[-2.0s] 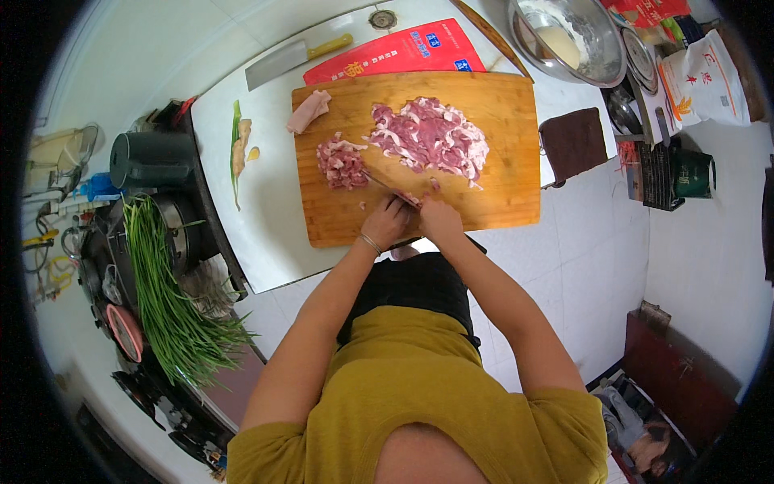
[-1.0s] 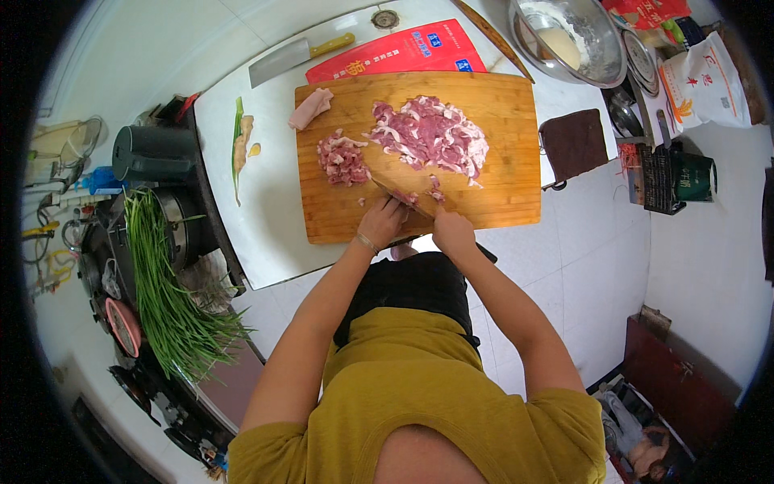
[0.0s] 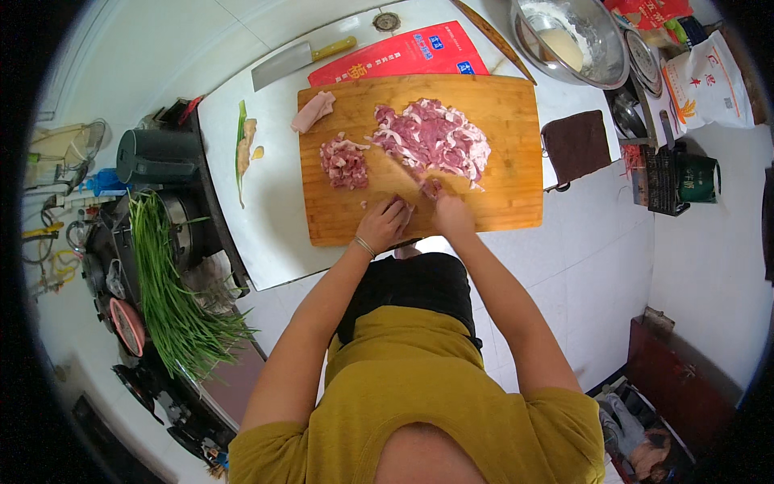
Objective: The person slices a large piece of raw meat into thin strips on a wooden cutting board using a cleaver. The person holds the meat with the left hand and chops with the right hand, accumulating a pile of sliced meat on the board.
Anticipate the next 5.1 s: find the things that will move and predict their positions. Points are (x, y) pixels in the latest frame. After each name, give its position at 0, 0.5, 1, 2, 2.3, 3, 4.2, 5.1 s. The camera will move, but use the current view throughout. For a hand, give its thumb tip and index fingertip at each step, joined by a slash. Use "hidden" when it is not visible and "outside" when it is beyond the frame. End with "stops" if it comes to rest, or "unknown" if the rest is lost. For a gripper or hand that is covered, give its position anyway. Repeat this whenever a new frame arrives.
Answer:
dark cleaver with black handle: (409, 173) (394, 196) (394, 194) (392, 195) (396, 196) (407, 191) (395, 201) (410, 210)
right hand: (441, 208)/(443, 201) (431, 221)/(431, 220) (434, 221)/(435, 216) (431, 225)/(431, 220) (433, 228)/(435, 221) (445, 222)/(447, 216) (430, 227)/(432, 219) (446, 232)/(448, 228)

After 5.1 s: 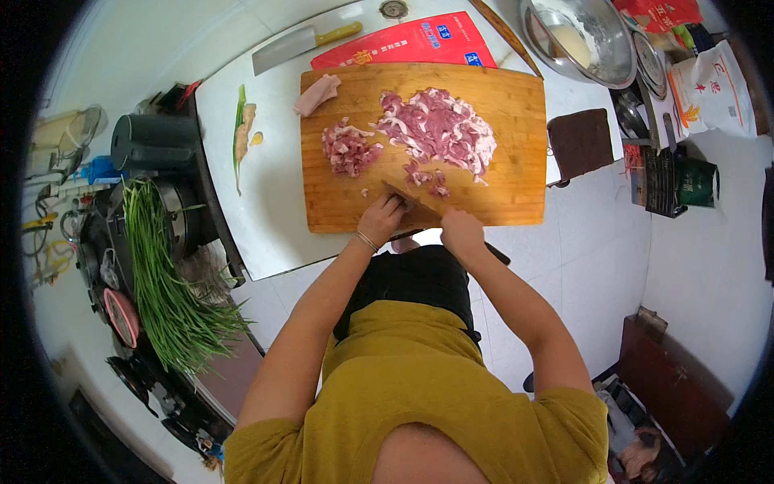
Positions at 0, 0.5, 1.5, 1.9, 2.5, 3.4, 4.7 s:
right hand: (449, 224)/(450, 220) (441, 228)/(444, 224) (430, 236)/(436, 222) (441, 226)/(445, 219) (438, 232)/(438, 228) (439, 235)/(441, 230) (436, 228)/(440, 224)

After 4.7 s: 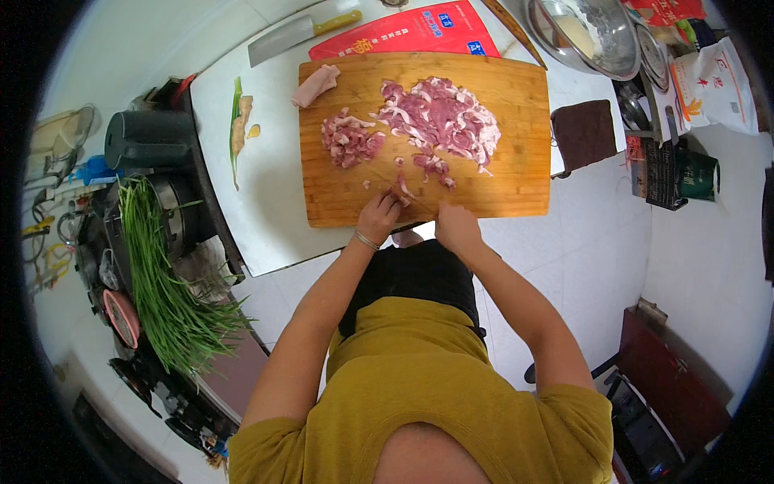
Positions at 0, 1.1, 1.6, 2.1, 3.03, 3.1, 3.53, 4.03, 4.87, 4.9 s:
dark cleaver with black handle: (405, 194) (401, 199) (400, 200) (397, 196) (420, 179) (418, 180) (427, 169) (489, 187) stops
small piece of raw meat: (399, 197) (396, 199) (395, 200) (394, 198) (376, 142) stops
left hand: (397, 211)/(401, 201) (395, 214)/(400, 204) (394, 212)/(397, 203) (397, 213)/(400, 202) (399, 183)/(395, 182) (398, 178)/(396, 178) (401, 158)/(418, 151) (433, 171)/(437, 163) (430, 192)/(437, 171) (436, 190)/(444, 170)
right hand: (440, 219)/(444, 216) (439, 222)/(443, 216) (435, 227)/(439, 222) (433, 226)/(434, 222) (449, 208)/(454, 204) (449, 210)/(455, 205) (436, 210)/(442, 212) (488, 228)/(494, 234) (483, 229)/(488, 226) (483, 229)/(488, 225)

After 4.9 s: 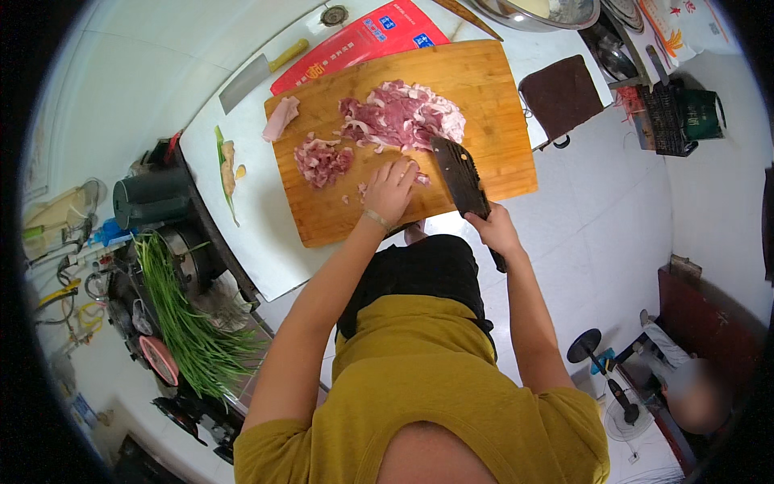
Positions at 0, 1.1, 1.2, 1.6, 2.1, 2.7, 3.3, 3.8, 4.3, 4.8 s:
dark cleaver with black handle: (460, 175) (416, 177) (411, 177) (389, 177) (392, 174) (429, 173) (408, 177) (397, 177) (401, 182) (386, 167)
small bunch of raw meat strips: (415, 177) (398, 180) (397, 180) (395, 183) (399, 181) (403, 169) (397, 178) stops
left hand: (413, 190)/(414, 169) (396, 193)/(395, 175) (398, 191)/(394, 174) (392, 196)/(392, 186) (395, 193)/(396, 184) (407, 178)/(401, 172) (398, 189)/(395, 182) (395, 193)/(397, 184) stops
right hand: (468, 218)/(474, 213) (437, 215)/(444, 213) (433, 212)/(440, 211) (422, 212)/(426, 210) (422, 206)/(427, 204) (444, 212)/(452, 213) (428, 213)/(435, 213) (426, 216)/(430, 213) (434, 217)/(436, 211) (423, 200)/(426, 194)

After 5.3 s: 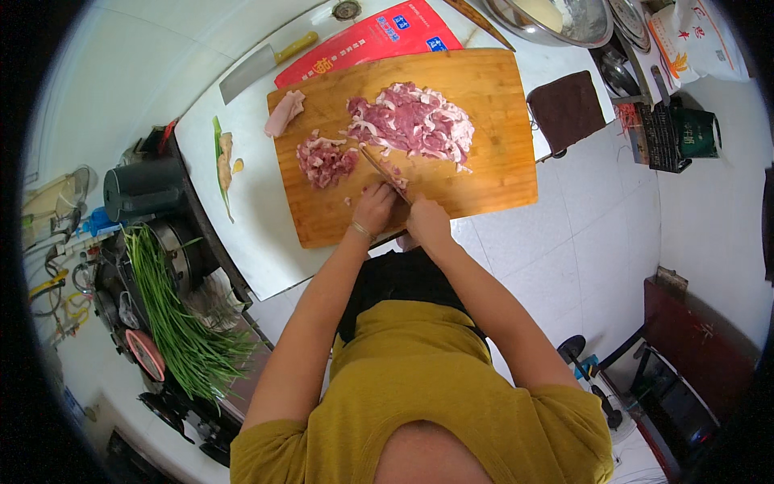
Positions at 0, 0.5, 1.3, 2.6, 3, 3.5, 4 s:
right hand: (414, 214)/(419, 209) (412, 205)/(414, 199) (430, 209)/(433, 205) (422, 220)/(425, 214) (427, 220)/(432, 212) (417, 226)/(422, 221) (413, 216)/(418, 208)

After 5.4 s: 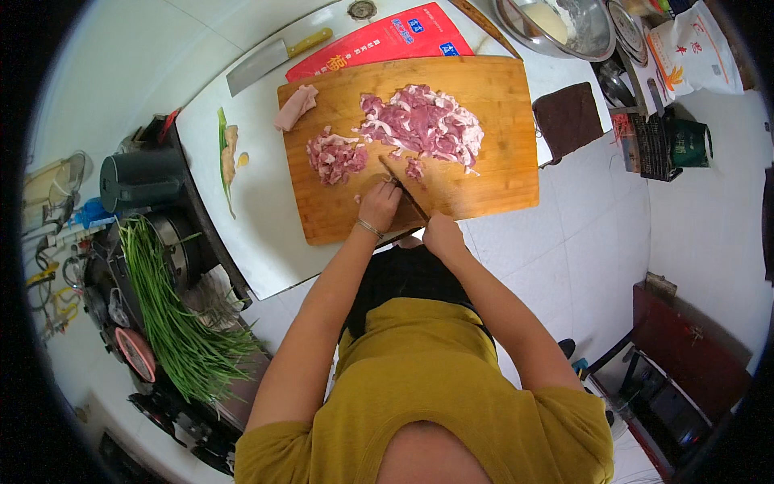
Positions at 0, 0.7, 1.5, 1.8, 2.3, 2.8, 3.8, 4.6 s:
dark cleaver with black handle: (403, 188) (402, 159) (392, 179) (382, 168) (409, 164) (400, 180) (387, 154) (405, 180)
right hand: (427, 228)/(431, 221) (423, 195)/(426, 189) (420, 227)/(426, 214) (413, 207)/(415, 201) (432, 198)/(435, 194) (427, 223)/(431, 218) (414, 194)/(418, 188) (429, 223)/(434, 219)

